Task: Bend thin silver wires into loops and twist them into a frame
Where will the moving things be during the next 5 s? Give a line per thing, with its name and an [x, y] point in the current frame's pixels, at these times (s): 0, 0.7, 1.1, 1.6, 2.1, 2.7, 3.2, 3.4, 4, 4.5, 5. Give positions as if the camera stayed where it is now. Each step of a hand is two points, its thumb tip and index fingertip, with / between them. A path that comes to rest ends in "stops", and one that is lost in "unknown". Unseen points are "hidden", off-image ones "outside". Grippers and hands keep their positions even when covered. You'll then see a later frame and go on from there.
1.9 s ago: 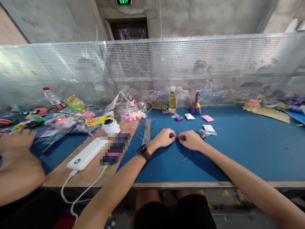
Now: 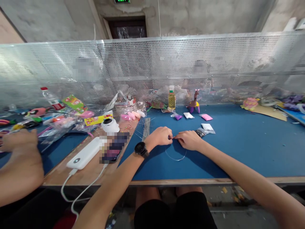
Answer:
thin silver wire loop: [176, 149] [183, 147] [187, 146] [188, 144] [188, 146] [177, 141] [177, 143] [178, 144] [176, 130] [175, 127] [175, 125]
left hand: [170, 140]/[171, 143] [171, 139]/[173, 141] [174, 140]/[177, 140] [175, 140]/[177, 142] [176, 137]/[175, 141] [175, 128]/[175, 131] [176, 130]/[176, 133] [177, 132]/[175, 135] [176, 130]/[177, 133] [173, 134]/[172, 136] [172, 136]/[176, 136]
right hand: [179, 139]/[173, 140] [175, 137]/[177, 139] [178, 135]/[181, 140] [177, 137]/[180, 139] [176, 136]/[184, 138] [178, 127]/[177, 129] [177, 130]/[180, 133] [178, 131]/[183, 133] [178, 128]/[181, 134] [179, 134]/[182, 132] [179, 132]/[180, 134]

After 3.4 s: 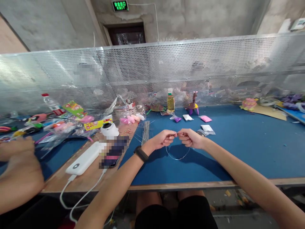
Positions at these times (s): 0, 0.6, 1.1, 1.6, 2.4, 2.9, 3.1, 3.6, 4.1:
thin silver wire loop: [178, 146] [176, 133] [175, 129] [175, 127] [175, 128] [180, 128] [178, 130] [176, 131] [178, 133]
left hand: [176, 134]/[175, 137] [175, 133]/[177, 135] [173, 137]/[173, 139] [172, 138]/[176, 139] [171, 139]/[177, 140] [169, 127]/[169, 129] [172, 129]/[173, 130] [167, 121]/[167, 126] [168, 123]/[166, 129]
right hand: [178, 134]/[183, 135] [178, 131]/[181, 136] [179, 136]/[182, 134] [179, 134]/[180, 136] [178, 135]/[181, 138] [177, 131]/[178, 134] [179, 130]/[174, 129] [183, 125]/[179, 120] [183, 121]/[189, 128]

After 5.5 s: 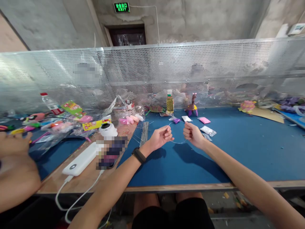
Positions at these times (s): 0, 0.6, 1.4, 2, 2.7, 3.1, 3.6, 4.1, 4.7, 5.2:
thin silver wire loop: [177, 133] [176, 135] [175, 136] [175, 132] [175, 133] [174, 142] [175, 136] [175, 137] [172, 134] [173, 138]
left hand: [169, 126]/[166, 131] [170, 126]/[170, 131] [172, 126]/[166, 134] [167, 124]/[165, 128] [170, 123]/[166, 131] [172, 126]/[172, 134] [170, 125]/[165, 133] [172, 126]/[168, 133] [166, 124]/[167, 128] [167, 132]/[169, 131]
right hand: [184, 122]/[190, 129] [181, 124]/[189, 131] [180, 127]/[186, 133] [182, 125]/[187, 132] [182, 123]/[190, 130] [178, 129]/[180, 134] [181, 126]/[187, 132] [178, 126]/[185, 134] [179, 127]/[180, 132] [180, 134]/[184, 142]

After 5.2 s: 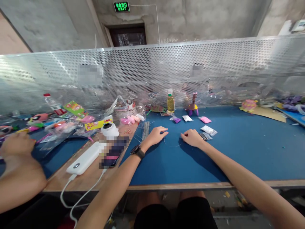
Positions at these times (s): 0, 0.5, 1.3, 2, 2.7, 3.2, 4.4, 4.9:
straight thin silver wire: hidden hidden hidden hidden hidden [153, 134] [172, 128] [170, 130]
left hand: [168, 132]/[170, 131] [167, 141]/[168, 134] [153, 128]/[155, 126] [143, 128]/[144, 130] [147, 130]/[147, 132] [151, 128]/[152, 130] [163, 130]/[164, 133] [160, 127]/[159, 129]
right hand: [181, 134]/[184, 141] [181, 139]/[178, 134] [180, 136]/[176, 128] [179, 137]/[176, 137] [179, 139]/[176, 139] [179, 138]/[177, 138] [181, 127]/[179, 129] [181, 132]/[180, 134]

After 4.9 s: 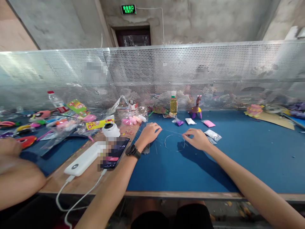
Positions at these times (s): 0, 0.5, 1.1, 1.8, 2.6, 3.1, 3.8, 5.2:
thin silver wire loop: [174, 142] [174, 142] [176, 144] [178, 151] [178, 150] [179, 150] [177, 147] [173, 142]
straight thin silver wire: [173, 132] [174, 136] [167, 141] [164, 142] [165, 141] [165, 142] [173, 138] [175, 131]
left hand: [162, 129]/[161, 131] [169, 135]/[170, 136] [175, 139]/[176, 141] [174, 140]/[174, 141] [174, 140]/[174, 141] [175, 141]/[175, 142] [168, 141]/[166, 140] [166, 137]/[166, 138]
right hand: [183, 135]/[182, 137] [180, 140]/[177, 140] [178, 143]/[180, 147] [178, 144]/[186, 149] [178, 144]/[185, 149] [180, 144]/[183, 147] [183, 141]/[182, 141] [184, 135]/[181, 136]

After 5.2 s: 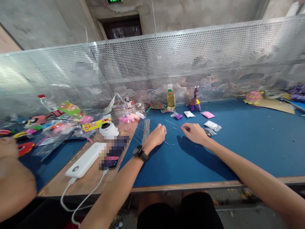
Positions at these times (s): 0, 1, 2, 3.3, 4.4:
thin silver wire loop: [173, 136] [171, 136] [174, 129] [167, 118] [175, 122]
straight thin silver wire: [174, 125] [175, 129] [176, 123] [178, 115] [181, 119]
left hand: [166, 132]/[165, 133] [162, 135]/[162, 132] [164, 123]/[166, 121] [156, 113]/[161, 115] [167, 118]/[171, 121]
right hand: [183, 129]/[181, 130] [183, 132]/[181, 133] [184, 124]/[181, 129] [188, 115]/[186, 116] [184, 119]/[185, 125]

